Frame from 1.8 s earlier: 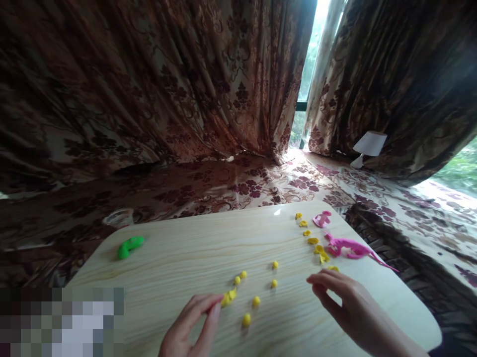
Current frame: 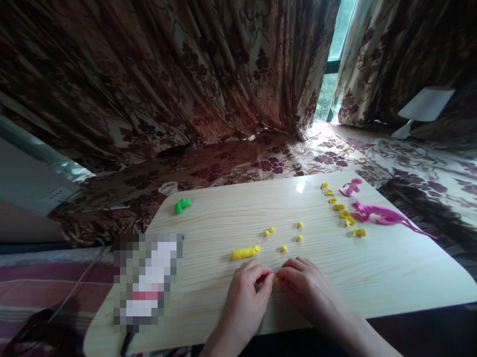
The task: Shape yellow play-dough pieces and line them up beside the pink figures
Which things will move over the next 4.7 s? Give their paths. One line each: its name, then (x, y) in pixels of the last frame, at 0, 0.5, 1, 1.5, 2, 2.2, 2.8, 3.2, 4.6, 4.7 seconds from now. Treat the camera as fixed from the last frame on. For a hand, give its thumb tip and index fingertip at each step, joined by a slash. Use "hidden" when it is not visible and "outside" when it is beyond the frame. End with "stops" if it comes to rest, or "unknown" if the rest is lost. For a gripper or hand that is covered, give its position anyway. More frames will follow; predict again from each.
small yellow dough piece: (277, 280) (278, 282) (280, 283) (264, 272) (273, 269) stops
left hand: (270, 273)/(276, 280) (256, 285)/(260, 288) (253, 292)/(258, 289) (268, 280)/(275, 279) (274, 275)/(278, 272) (274, 273)/(279, 273) (277, 273)/(283, 273) (277, 272)/(277, 263) (276, 271)/(278, 274) (278, 272)/(278, 271)
right hand: (283, 279)/(277, 284) (280, 282)/(298, 288) (278, 284)/(295, 285) (266, 271)/(278, 289) (277, 269)/(272, 275) (279, 268)/(272, 271) (280, 268)/(276, 276) (282, 267)/(277, 271) (280, 268)/(277, 271) (281, 269)/(278, 274)

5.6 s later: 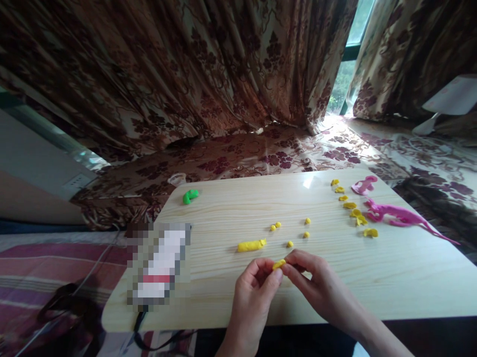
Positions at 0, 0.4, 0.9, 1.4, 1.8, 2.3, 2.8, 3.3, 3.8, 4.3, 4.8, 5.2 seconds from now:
small yellow dough piece: (279, 265) (279, 268) (252, 259) (246, 280) (256, 271) (262, 277) (254, 256) (260, 265) (255, 266) hidden hidden hidden
yellow dough roll: (251, 245) (251, 245) (252, 245) (253, 270) (260, 258) (259, 264) (249, 239) (245, 238) stops
small yellow dough lump: hidden hidden hidden hidden hidden hidden (285, 244) (284, 262) (274, 267) hidden hidden hidden
left hand: (283, 269)/(280, 266) (278, 269)/(282, 269) (252, 259)/(257, 261) (246, 276)/(246, 276) (253, 267)/(256, 269) (259, 275)/(264, 276) (254, 255)/(258, 257) (262, 266)/(260, 259) (248, 260)/(259, 249) (237, 251)/(269, 246) (227, 247)/(260, 230) (231, 247)/(263, 230)
right hand: (284, 268)/(287, 282) (285, 266)/(285, 280) (265, 247)/(258, 248) (265, 271)/(254, 273) (272, 256)/(268, 262) (272, 262)/(267, 267) (290, 241)/(284, 238) (285, 262)/(282, 260) (277, 270)/(274, 270) (260, 298)/(242, 271) (259, 303)/(238, 271) (257, 313)/(234, 280)

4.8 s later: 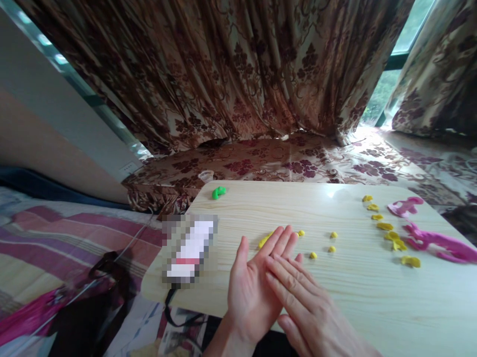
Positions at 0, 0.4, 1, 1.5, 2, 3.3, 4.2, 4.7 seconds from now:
small yellow dough piece: hidden hidden hidden (281, 264) (292, 267) (298, 268) (301, 276) (300, 274)
small yellow dough lump: hidden hidden (289, 266) (317, 269) (304, 273) (301, 278) hidden hidden
left hand: (258, 244)/(291, 234) (262, 245)/(293, 234) (268, 243)/(305, 240) (275, 261)/(278, 253) (292, 266)/(293, 263) (301, 269)/(300, 266) (300, 269)/(299, 270) (302, 288)/(305, 268)
right hand: (285, 304)/(268, 268) (282, 313)/(263, 276) (300, 281)/(282, 257) (321, 277)/(313, 263) (311, 282)/(305, 274) (309, 272)/(307, 276) (311, 290)/(300, 283) (312, 280)/(307, 279)

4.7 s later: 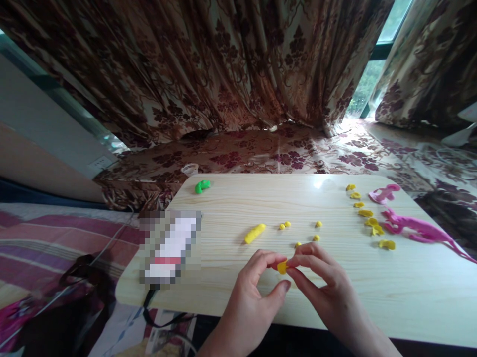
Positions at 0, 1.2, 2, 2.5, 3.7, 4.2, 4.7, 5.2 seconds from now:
small yellow dough piece: (282, 267) (284, 270) (284, 272) (288, 264) (292, 260) (294, 258) stops
left hand: (285, 280)/(287, 260) (286, 278)/(293, 260) (290, 276)/(296, 259) (290, 270)/(293, 253) (293, 264)/(295, 251) (285, 264)/(293, 259) (285, 264)/(289, 259) (291, 266)/(286, 248)
right hand: (294, 272)/(288, 271) (299, 279)/(287, 273) (300, 282)/(285, 275) (301, 272)/(291, 257) (301, 268)/(294, 253) (298, 265)/(295, 264) (300, 263)/(299, 260) (301, 262)/(298, 258)

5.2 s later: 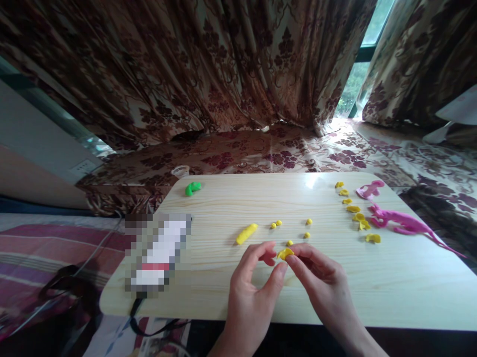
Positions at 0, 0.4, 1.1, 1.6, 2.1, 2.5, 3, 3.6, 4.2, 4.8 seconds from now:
small yellow dough piece: (285, 254) (283, 266) (282, 261) (278, 261) (276, 261) (278, 260) (263, 270) (272, 261) (274, 258) (279, 260)
left hand: (280, 264)/(275, 247) (284, 270)/(288, 266) (284, 267)/(284, 259) (282, 264)/(282, 252) (269, 265)/(271, 250) (166, 266)/(159, 244) (267, 281)/(269, 260) (275, 264)/(272, 256) (278, 262)/(275, 253) (278, 262)/(278, 251)
right hand: (290, 260)/(287, 256) (296, 270)/(280, 261) (293, 266)/(286, 257) (292, 268)/(278, 253) (284, 266)/(280, 258) (286, 265)/(284, 258) (272, 271)/(269, 267) (286, 266)/(282, 255) stops

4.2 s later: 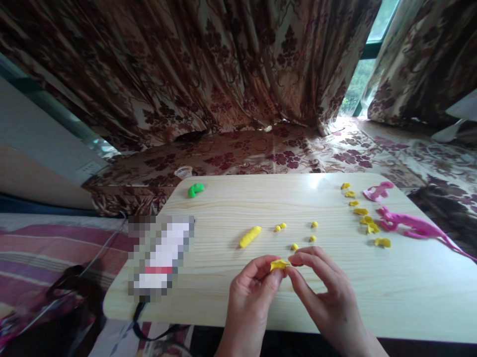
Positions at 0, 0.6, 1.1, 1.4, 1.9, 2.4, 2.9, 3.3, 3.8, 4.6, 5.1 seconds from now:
small yellow dough piece: (279, 265) (285, 266) (290, 257) (291, 260) (291, 258) (288, 258) (285, 272) (287, 276) (288, 281) (284, 329) (281, 338)
left hand: (285, 269)/(280, 259) (284, 269)/(283, 256) (282, 272)/(287, 259) (283, 265)/(291, 258) (281, 271)/(285, 267) (286, 270)/(282, 255) (288, 275)/(290, 264) (291, 279)/(294, 269) (288, 287)/(295, 281) (297, 336)/(293, 310) (296, 340)/(296, 305)
right hand: (293, 271)/(291, 265) (296, 271)/(290, 264) (294, 264)/(293, 261) (293, 267)/(291, 267) (294, 264)/(294, 264) (294, 262)/(291, 261) (294, 274)/(284, 273) (296, 278)/(287, 277) (296, 287)/(286, 293) (298, 326)/(291, 330) (307, 349)/(282, 352)

